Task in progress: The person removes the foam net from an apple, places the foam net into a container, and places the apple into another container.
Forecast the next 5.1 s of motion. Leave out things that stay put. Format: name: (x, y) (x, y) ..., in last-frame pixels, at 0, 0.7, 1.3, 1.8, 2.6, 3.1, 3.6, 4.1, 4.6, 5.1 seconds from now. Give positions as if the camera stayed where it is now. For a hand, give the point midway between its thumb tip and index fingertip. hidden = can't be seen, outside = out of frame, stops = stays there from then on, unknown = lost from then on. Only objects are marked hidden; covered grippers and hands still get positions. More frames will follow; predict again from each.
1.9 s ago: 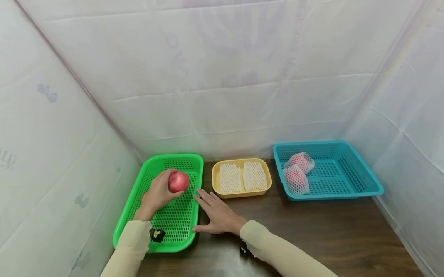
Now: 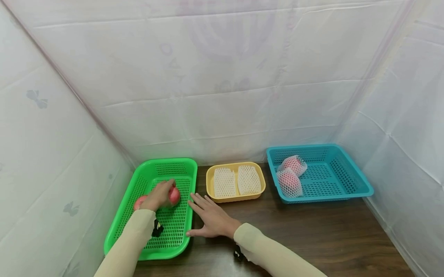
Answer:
left hand: (169, 196) (168, 198) (168, 199) (168, 199) (171, 186) (175, 179) (181, 174) (192, 172) (204, 173) (210, 177)
right hand: (181, 218) (181, 218) (181, 218) (181, 218) (184, 215) (197, 205) (212, 188) (227, 174) (240, 163) (250, 159)

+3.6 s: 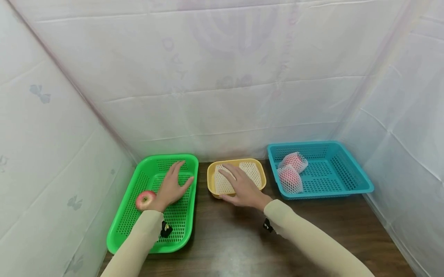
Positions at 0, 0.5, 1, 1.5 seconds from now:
left hand: (183, 170) (193, 168) (205, 169) (211, 173)
right hand: (213, 184) (228, 170) (241, 159) (251, 155)

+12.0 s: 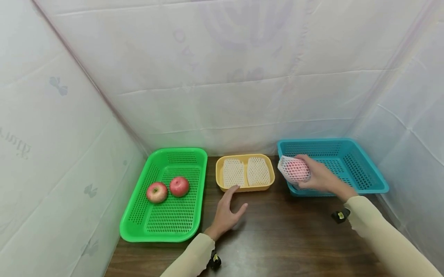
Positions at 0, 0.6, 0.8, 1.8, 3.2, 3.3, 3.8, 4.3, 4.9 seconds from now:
red apple: (297, 170) (281, 180) (276, 183) (258, 198) (247, 205) stops
white foam net: (294, 169) (279, 180) (274, 183) (255, 198) (244, 206) (244, 206) (245, 205) stops
left hand: (238, 195) (234, 196) (233, 195) (228, 198) (223, 202) (223, 202) (224, 202) (224, 200) (232, 203)
right hand: (290, 171) (275, 181) (269, 184) (251, 198) (241, 205) (241, 205) (241, 203) (243, 203) (251, 202)

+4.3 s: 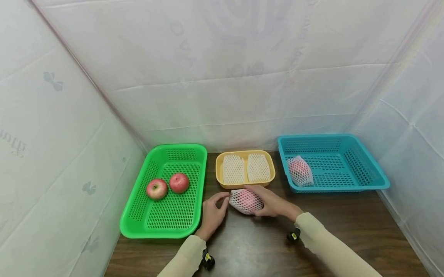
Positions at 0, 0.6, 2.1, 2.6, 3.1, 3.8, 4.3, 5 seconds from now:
red apple: (248, 200) (249, 201) (247, 202) (245, 201) (242, 201) (237, 201) stops
white foam net: (246, 201) (248, 202) (252, 203) (250, 203) (249, 203) (252, 200) (256, 197) (261, 194)
left hand: (224, 197) (232, 199) (242, 201) (239, 201) (235, 201) stops
right hand: (243, 199) (251, 199) (250, 199) (249, 199) (249, 200) (256, 195) (261, 191) (268, 186)

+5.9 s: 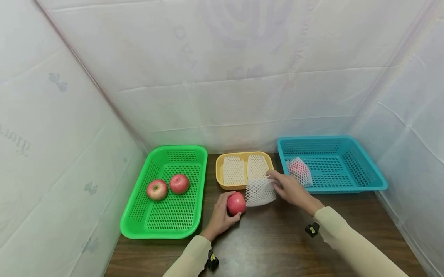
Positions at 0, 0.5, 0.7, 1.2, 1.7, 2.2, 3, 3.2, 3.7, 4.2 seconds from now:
white foam net: (260, 192) (259, 186) (253, 177) (244, 164) (233, 165) (231, 167) stops
right hand: (263, 181) (263, 181) (258, 177) (247, 171) (236, 172) (233, 176) (230, 175) (225, 176) (223, 178) (223, 179)

